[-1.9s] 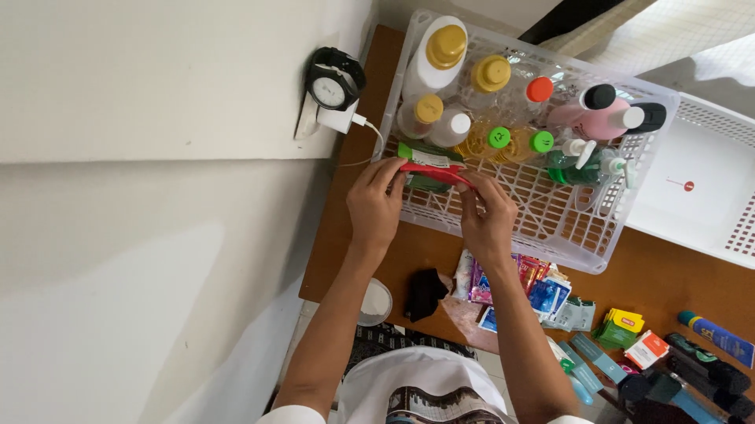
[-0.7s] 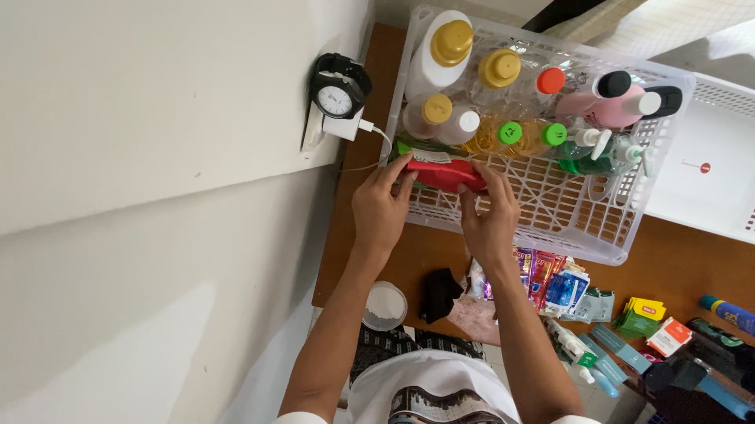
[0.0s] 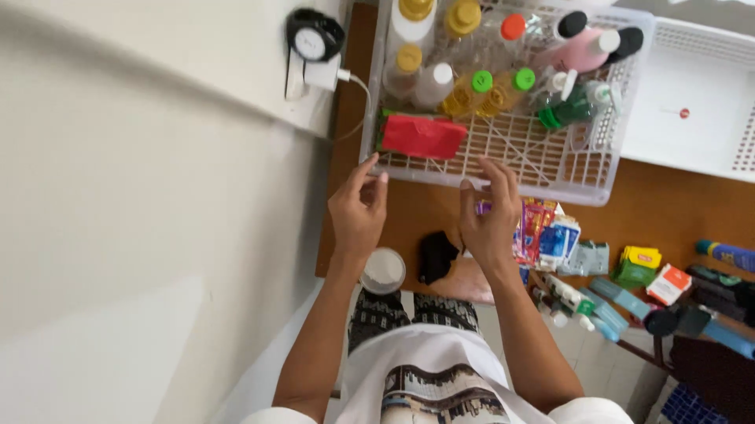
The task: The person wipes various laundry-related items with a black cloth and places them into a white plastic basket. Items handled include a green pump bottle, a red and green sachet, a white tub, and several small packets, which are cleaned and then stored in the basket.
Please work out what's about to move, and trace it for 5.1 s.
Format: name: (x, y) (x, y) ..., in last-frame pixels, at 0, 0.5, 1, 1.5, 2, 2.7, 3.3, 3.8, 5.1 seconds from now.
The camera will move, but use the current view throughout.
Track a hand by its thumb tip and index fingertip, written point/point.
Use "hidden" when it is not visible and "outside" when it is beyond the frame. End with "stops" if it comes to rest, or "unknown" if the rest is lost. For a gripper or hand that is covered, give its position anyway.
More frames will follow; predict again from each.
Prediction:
round white tub: (381, 270) (382, 268) (380, 267) (375, 284) (422, 297) (433, 336) (424, 309) (417, 347) (443, 378)
black cloth: (436, 256) (436, 256) (436, 256) (432, 252) (412, 337) (440, 372) (406, 404) (448, 367) (459, 349)
left hand: (386, 175)/(375, 152) (366, 266)/(350, 251) (369, 279)/(361, 262) (362, 288)/(355, 263) (375, 299)/(401, 299) (400, 299)/(447, 312) (386, 297)/(416, 298) (385, 305)/(421, 312) (404, 348)/(448, 325)
right hand: (470, 181)/(480, 155) (399, 281)/(407, 264) (397, 278)/(400, 267) (424, 269)/(431, 252) (415, 371)/(409, 353) (457, 405)/(437, 395) outside/(418, 421) (455, 400)/(448, 390) (460, 373)/(462, 347)

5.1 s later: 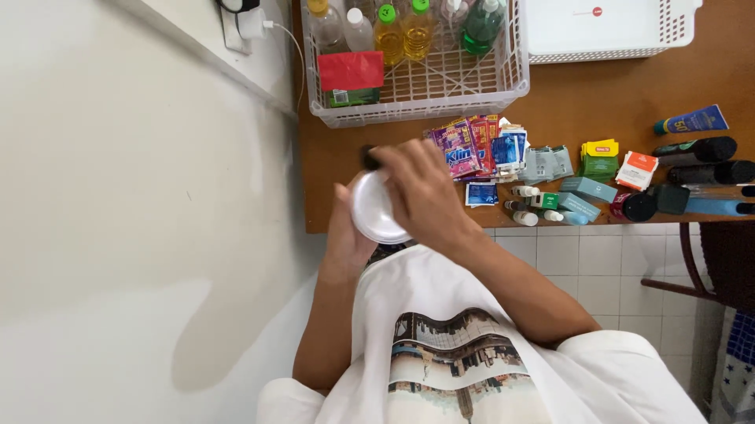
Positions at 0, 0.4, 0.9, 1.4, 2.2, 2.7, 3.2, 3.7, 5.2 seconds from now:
round white tub: (382, 207) (378, 190) (378, 180) (375, 189) (370, 191) (375, 187) (380, 195) (374, 188) (386, 166)
black cloth: (373, 158) (409, 161) (411, 153) (400, 164) (406, 197) (411, 187) (412, 173) (422, 186) (412, 133)
left hand: (340, 185)/(381, 171) (348, 183)/(366, 165) (359, 188)/(344, 177) (351, 176)/(347, 167) (340, 183)/(346, 159) (338, 188)/(348, 176) (348, 178)/(355, 170) (345, 180)/(355, 163) (363, 166)/(363, 165)
right hand: (380, 179)/(372, 152) (423, 192)/(410, 160) (398, 183)/(412, 145) (395, 183)/(407, 138) (429, 199)/(398, 169) (386, 201)/(408, 155) (398, 199)/(421, 153) (441, 184)/(443, 165) (401, 156)/(412, 123)

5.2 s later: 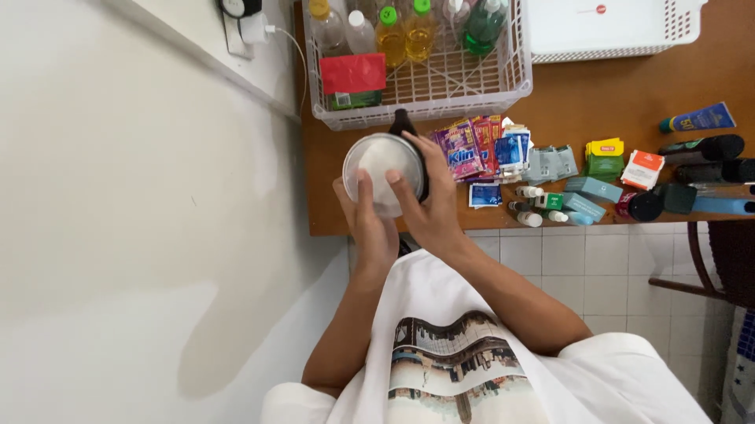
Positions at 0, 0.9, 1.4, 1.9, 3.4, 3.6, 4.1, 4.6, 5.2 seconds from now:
round white tub: (383, 174) (359, 178) (358, 183) (337, 185) (427, 53) (412, 65) (406, 68) (406, 68) (417, 80)
black cloth: (409, 141) (392, 169) (421, 170) (344, 198) (380, 187) stops
left hand: (361, 174)/(362, 173) (327, 172)/(355, 153) (329, 175)/(336, 170) (293, 193)/(325, 182) (427, 76)/(417, 64) (424, 72)/(411, 62) (418, 76)/(402, 70) (419, 77)/(403, 72) (437, 80)/(428, 65)
right hand: (398, 164)/(408, 132) (384, 209)/(390, 162) (441, 162)/(414, 169) (344, 222)/(327, 198) (439, 43)/(444, 36) (423, 56)/(432, 53) (415, 61)/(421, 56) (415, 65)/(418, 56) (460, 43)/(458, 23)

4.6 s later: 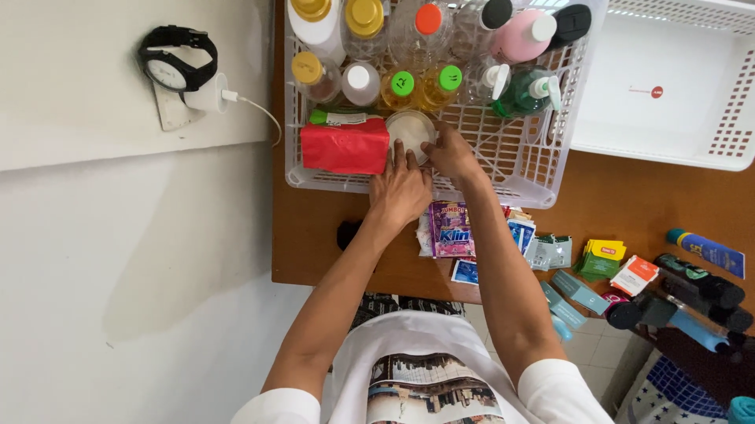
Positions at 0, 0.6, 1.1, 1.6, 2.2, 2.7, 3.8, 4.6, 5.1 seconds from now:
round white tub: (409, 137) (419, 157) stops
black cloth: (348, 233) (348, 233) (348, 233) (348, 233) (348, 233) (348, 233) (354, 300) (374, 311) (418, 298)
small teal box: (580, 293) (580, 293) (580, 293) (580, 293) (579, 291) (475, 322) (338, 329) (347, 342) (387, 354)
left hand: (423, 172)/(405, 150) (444, 225)/(438, 193) (483, 354)/(490, 335) (579, 376)/(592, 358) (587, 375)/(596, 359) (473, 395)/(483, 373) (328, 404)/(325, 382) outside/(338, 401) outside/(383, 404)
right hand: (421, 145)/(427, 124) (485, 206)/(488, 182) (508, 383)/(513, 372) (634, 364)/(643, 359) (605, 341)/(616, 326) (506, 411)/(508, 391) (340, 418)/(337, 411) outside outside/(422, 421)

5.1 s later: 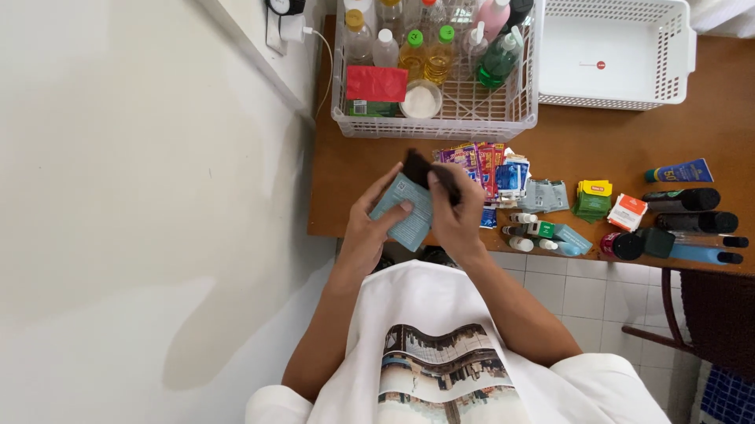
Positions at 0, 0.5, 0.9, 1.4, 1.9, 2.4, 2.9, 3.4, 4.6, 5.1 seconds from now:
black cloth: (427, 174) (399, 193) (449, 176) (442, 184) (428, 191) (428, 180) (389, 199) (404, 178) (381, 167) (425, 185)
small teal box: (403, 211) (381, 186) (412, 213) (379, 178) (383, 185) (402, 208) (378, 193) (409, 221) (377, 186) (392, 195)
left hand: (407, 205)/(401, 170) (360, 183)/(367, 157) (405, 196)/(402, 170) (363, 180)/(350, 183) (370, 185)/(362, 167) (385, 189)/(393, 182) (375, 192)/(380, 177) (402, 212)/(416, 198) (362, 182)/(384, 187) (377, 184)/(376, 175)
right hand: (438, 173)/(434, 172) (415, 218)/(393, 199) (449, 175)/(450, 163) (445, 186)/(440, 171) (415, 200)/(426, 158) (430, 172)/(403, 167) (398, 218)/(398, 180) (431, 179)/(414, 165) (380, 209)/(389, 166) (407, 176)/(417, 158)

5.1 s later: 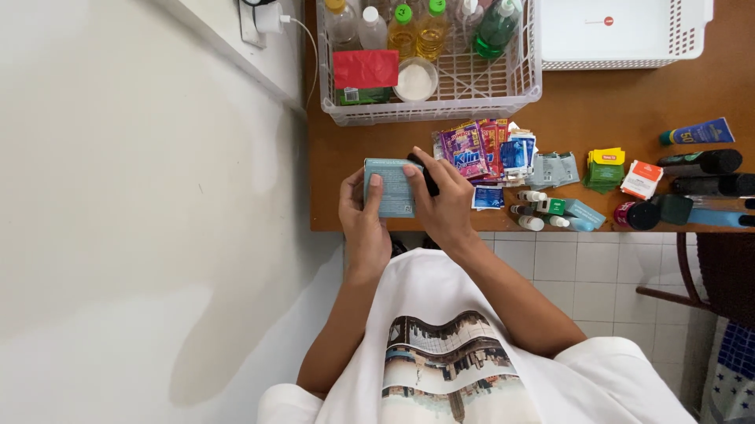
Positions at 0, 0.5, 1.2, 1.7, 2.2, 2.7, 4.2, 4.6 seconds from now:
black cloth: (426, 174) (382, 166) (418, 177) (413, 167) (402, 184) (376, 174) (388, 135) (388, 135)
small teal box: (392, 187) (387, 209) (376, 177) (382, 174) (358, 169) (337, 173) (464, 41) (460, 43)
left hand: (376, 179)/(373, 168) (378, 181)/(381, 169) (350, 173)/(347, 151) (364, 182)/(356, 167) (365, 184)/(344, 176) (338, 185)/(309, 167) (465, 65)/(459, 52) (465, 71)/(458, 54)
right hand: (406, 169)/(415, 148) (380, 163)/(382, 164) (416, 165)/(413, 144) (412, 165)/(410, 140) (411, 184)/(407, 159) (387, 185)/(374, 166) (477, 45)/(484, 35) (476, 45)/(478, 39)

